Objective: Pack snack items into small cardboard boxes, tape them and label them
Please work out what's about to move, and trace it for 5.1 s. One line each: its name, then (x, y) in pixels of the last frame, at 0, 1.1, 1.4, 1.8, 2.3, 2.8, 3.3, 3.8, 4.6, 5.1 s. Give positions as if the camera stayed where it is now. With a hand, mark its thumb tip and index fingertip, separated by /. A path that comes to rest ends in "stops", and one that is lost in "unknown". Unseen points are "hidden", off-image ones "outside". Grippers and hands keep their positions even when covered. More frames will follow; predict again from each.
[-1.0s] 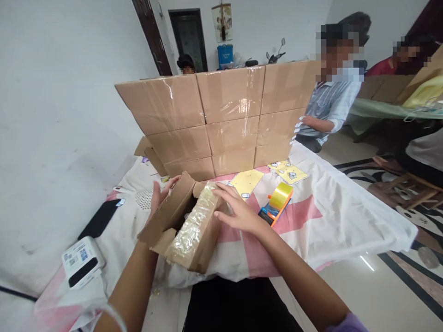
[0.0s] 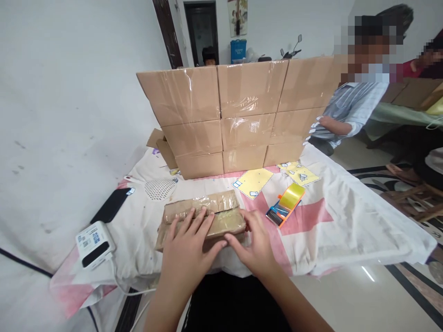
orange and blue tape dispenser with yellow roll: (286, 204) (276, 219) (281, 220) (283, 218) (295, 253) (318, 245) (292, 203) stops
left hand: (218, 241)/(214, 215) (274, 230)/(272, 230) (279, 241)/(278, 244) (275, 254)/(270, 262) (271, 283)/(272, 295) (216, 260)/(212, 242) (213, 242)/(207, 220) (204, 259)/(190, 226) (208, 232)/(213, 221) (208, 227)/(210, 216)
right hand: (235, 233)/(242, 213) (293, 207)/(278, 217) (299, 206)/(282, 214) (299, 204)/(290, 215) (320, 235)/(313, 245) (339, 212)/(314, 218) (306, 198)/(302, 195) (243, 250)/(241, 259) (244, 178)/(250, 171) (248, 192)/(251, 192)

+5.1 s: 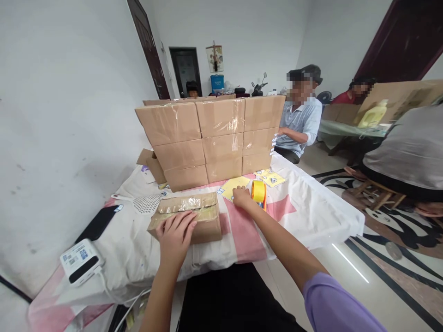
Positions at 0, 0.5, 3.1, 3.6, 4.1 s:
small white and blue label: hidden (218, 220) (224, 227) (223, 225) (225, 210)
left hand: (193, 221)/(196, 214) (210, 223)/(210, 216) (222, 231)/(226, 229) (218, 230)/(215, 220) (187, 220)/(180, 215)
right hand: (229, 196)/(231, 195) (225, 220)/(217, 207) unknown

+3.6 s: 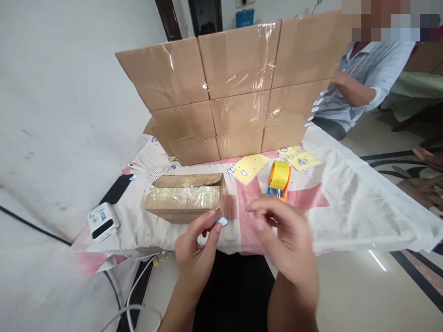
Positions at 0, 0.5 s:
small white and blue label: (223, 221) (231, 198)
left hand: (217, 226)/(213, 214) (181, 207)/(173, 201)

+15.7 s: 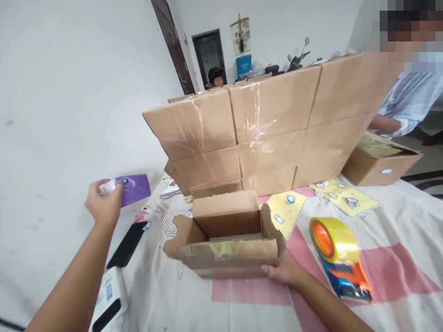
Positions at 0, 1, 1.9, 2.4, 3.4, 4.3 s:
orange and blue tape dispenser with yellow roll: (341, 258) (341, 258) (341, 258) (363, 327) outside (360, 281)
small cardboard box with taped flaps: (225, 238) (233, 271) (240, 275) (242, 318) (242, 318) (236, 297)
purple snack packet: (129, 189) (233, 255) hidden hidden hidden hidden
left hand: (124, 182)/(110, 182) (151, 242)/(162, 228) (243, 277)/(231, 244) outside outside (201, 271)/(187, 239)
right hand: (260, 268)/(261, 220) (258, 285)/(257, 240) (354, 251)/(374, 232) outside outside (274, 294)/(270, 309)

